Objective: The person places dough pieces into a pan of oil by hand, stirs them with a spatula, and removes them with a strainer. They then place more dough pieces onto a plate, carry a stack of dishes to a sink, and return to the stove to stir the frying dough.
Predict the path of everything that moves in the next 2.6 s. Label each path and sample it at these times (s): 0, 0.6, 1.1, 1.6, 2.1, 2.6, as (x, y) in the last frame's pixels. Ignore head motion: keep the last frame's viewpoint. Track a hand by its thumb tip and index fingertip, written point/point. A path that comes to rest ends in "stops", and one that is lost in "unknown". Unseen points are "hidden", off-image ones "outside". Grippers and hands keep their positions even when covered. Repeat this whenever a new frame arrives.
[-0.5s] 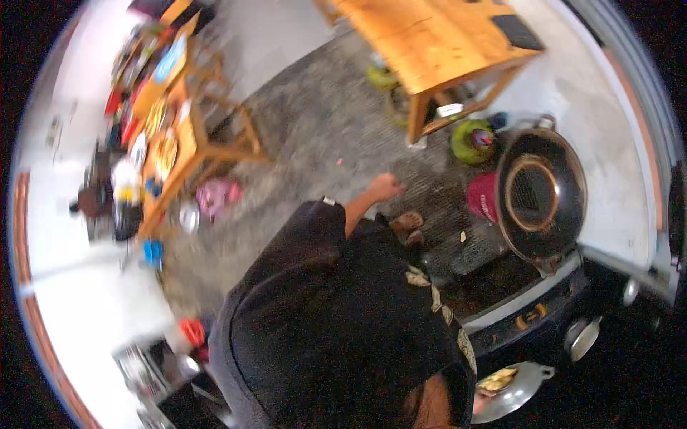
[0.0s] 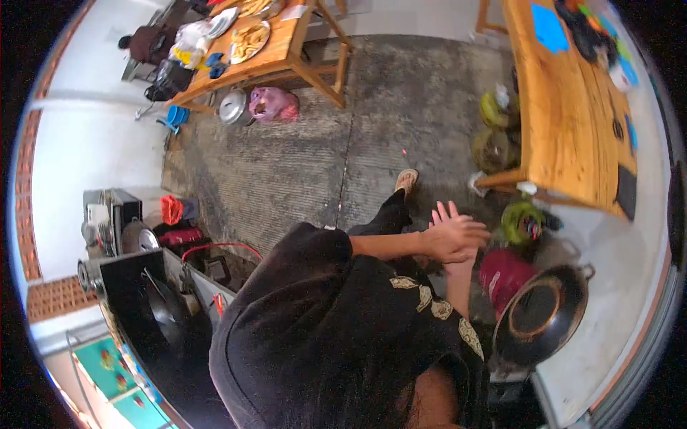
left hand: (475, 252)/(488, 233) (390, 11)/(413, 16) outside outside outside outside
right hand: (469, 227)/(455, 208) (427, 55)/(429, 60) outside outside outside outside

